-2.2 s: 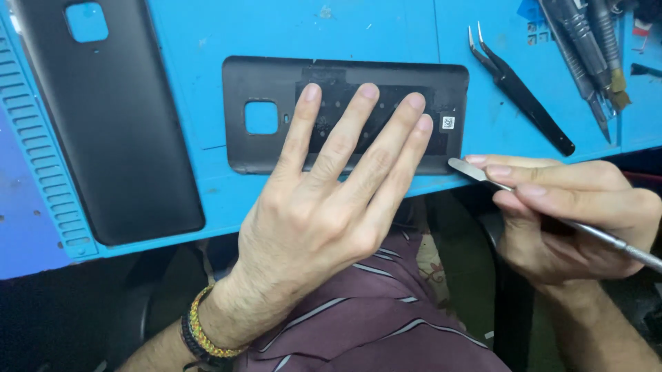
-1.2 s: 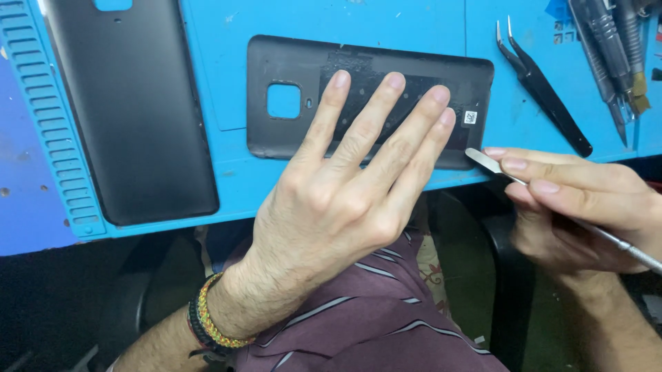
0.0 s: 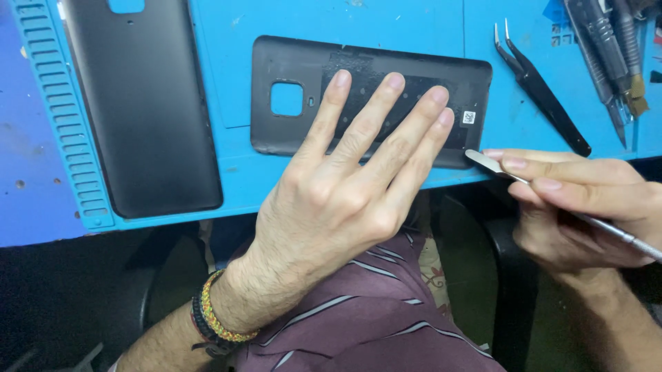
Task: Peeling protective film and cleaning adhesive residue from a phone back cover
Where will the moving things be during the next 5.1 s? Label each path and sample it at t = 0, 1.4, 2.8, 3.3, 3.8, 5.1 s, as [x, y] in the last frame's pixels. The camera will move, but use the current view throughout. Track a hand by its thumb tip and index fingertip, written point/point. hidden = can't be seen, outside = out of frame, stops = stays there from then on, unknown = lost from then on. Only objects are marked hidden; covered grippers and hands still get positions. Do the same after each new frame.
black phone back cover with film and white QR label: [370, 103] [366, 93] [351, 71] [380, 91] [377, 99] [375, 102]
metal spatula pry tool: [614, 231] [646, 146] outside [658, 219] [633, 237] [656, 226]
left hand: [419, 141]/[450, 113] [424, 147]/[459, 110] [435, 143]/[449, 104] [456, 164]/[460, 132] [451, 169]/[454, 139] [446, 172]/[450, 144]
right hand: [515, 177]/[505, 160] outside/[634, 147] [574, 134]/[600, 132] [525, 195]/[550, 175] [523, 196]/[539, 187] [561, 203]/[521, 172]

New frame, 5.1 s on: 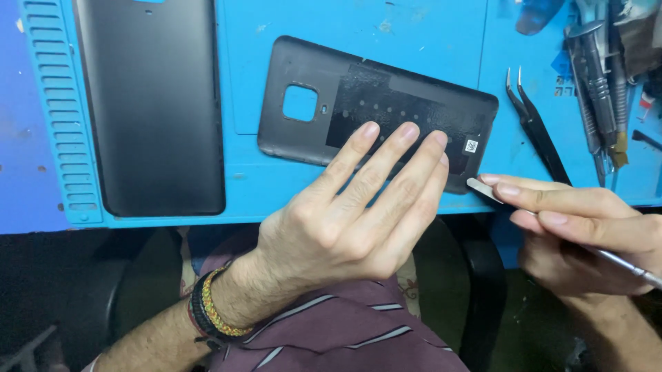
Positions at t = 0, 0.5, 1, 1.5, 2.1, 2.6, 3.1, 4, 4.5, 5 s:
metal spatula pry tool: [610, 256] [609, 250] [597, 281] [591, 269] [598, 274] [596, 280] [633, 186] [610, 260] [605, 204] [616, 211]
left hand: [437, 190]/[443, 164] [430, 191]/[440, 167] [427, 197]/[437, 165] [420, 201]/[437, 164] [422, 193]/[437, 165] [422, 199]/[435, 167] [415, 200]/[437, 164] [421, 200]/[441, 163] [417, 199]/[439, 166] [416, 194]/[438, 167]
right hand: [531, 227]/[498, 194] [492, 211]/[486, 194] [486, 219]/[481, 196] [479, 212]/[486, 203] [510, 228]/[471, 201] [503, 225]/[471, 196] [533, 147]/[502, 134] [495, 205]/[484, 187] [496, 195]/[472, 178] [486, 194]/[487, 175]

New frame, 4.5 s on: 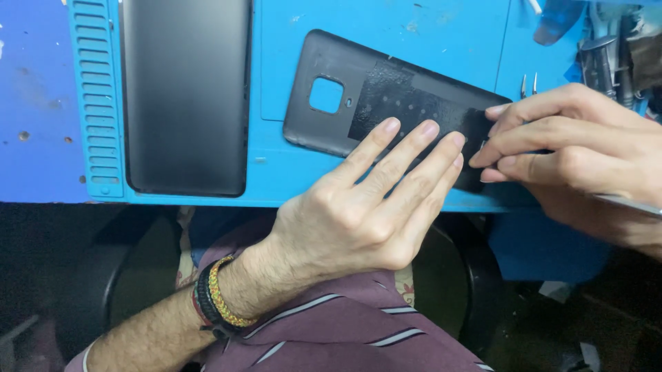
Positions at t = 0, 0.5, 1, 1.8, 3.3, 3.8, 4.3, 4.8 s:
metal spatula pry tool: [621, 200] [629, 209] [615, 236] [618, 207] [622, 252] [612, 263] [611, 188] [615, 158]
left hand: [440, 189]/[461, 160] [439, 184]/[460, 160] [439, 181]/[461, 159] [438, 189]/[459, 158] [438, 172]/[418, 205] [438, 178]/[419, 204] [431, 174]/[418, 205] [441, 173]/[433, 193]
right hand: [514, 192]/[492, 174] [502, 192]/[505, 171] [512, 205]/[494, 180] [513, 190]/[481, 167] [531, 216]/[501, 189] [507, 206]/[494, 189] [501, 170]/[489, 167] [485, 147]/[467, 141]

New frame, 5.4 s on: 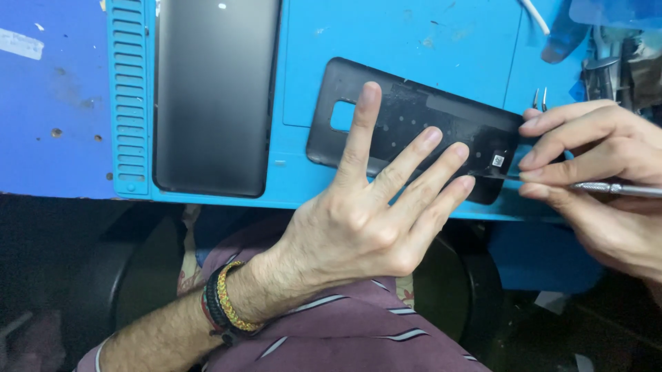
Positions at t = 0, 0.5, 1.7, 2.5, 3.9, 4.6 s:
black phone back cover with film and white QR label: [415, 131] [408, 131] [411, 132] [412, 135] [402, 138] [405, 137]
metal spatula pry tool: [623, 189] [644, 221] [629, 219] hidden [601, 234] [606, 266]
left hand: [456, 186]/[468, 181] [449, 184]/[463, 179] [460, 194]/[472, 189] [459, 186]/[466, 184] [446, 200]/[449, 210] [451, 196]/[449, 196]
right hand: [519, 184]/[532, 176] [587, 232]/[589, 211] [533, 196]/[489, 185] unknown

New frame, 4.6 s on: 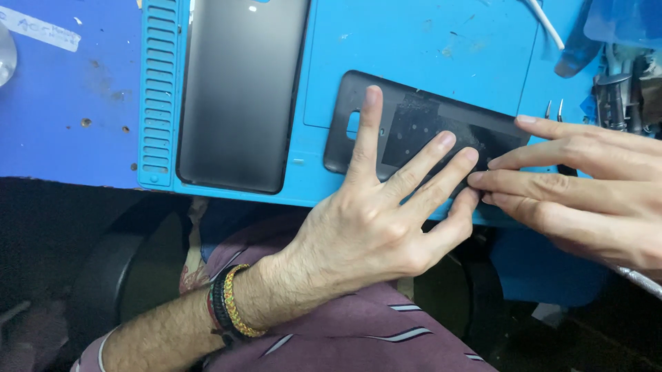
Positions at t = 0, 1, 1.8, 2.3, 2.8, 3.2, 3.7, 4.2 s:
metal spatula pry tool: [621, 271] [622, 205] [646, 236] [656, 224] [650, 205] [657, 197] [647, 227] [648, 240]
left hand: [469, 198]/[467, 198] [463, 187]/[469, 184] [471, 190]/[491, 178] [481, 201]/[501, 186] [475, 193]/[500, 181] [469, 187]/[497, 176] [480, 192]/[492, 178] [487, 192]/[477, 184]
right hand: [525, 227]/[482, 198] [503, 195]/[505, 185] [542, 203]/[522, 182] [549, 210]/[509, 187] [548, 176]/[514, 164] [536, 186]/[521, 170] [536, 189]/[529, 175] [532, 195]/[524, 194]

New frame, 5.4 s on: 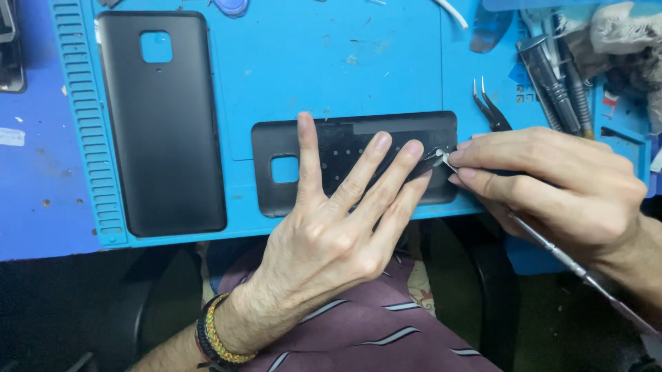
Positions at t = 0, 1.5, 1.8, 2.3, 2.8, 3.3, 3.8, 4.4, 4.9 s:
metal spatula pry tool: [559, 256] [531, 277] [530, 275] [542, 267] [561, 255] [529, 259] [523, 287] [537, 268] [555, 261]
right hand: [461, 180]/[462, 178] [452, 186]/[450, 171] [450, 179]/[453, 173] [457, 192]/[450, 173] [464, 195]/[462, 175] [452, 181]/[466, 180] [450, 184]/[455, 179] [455, 188]/[456, 179] [459, 196]/[467, 185]

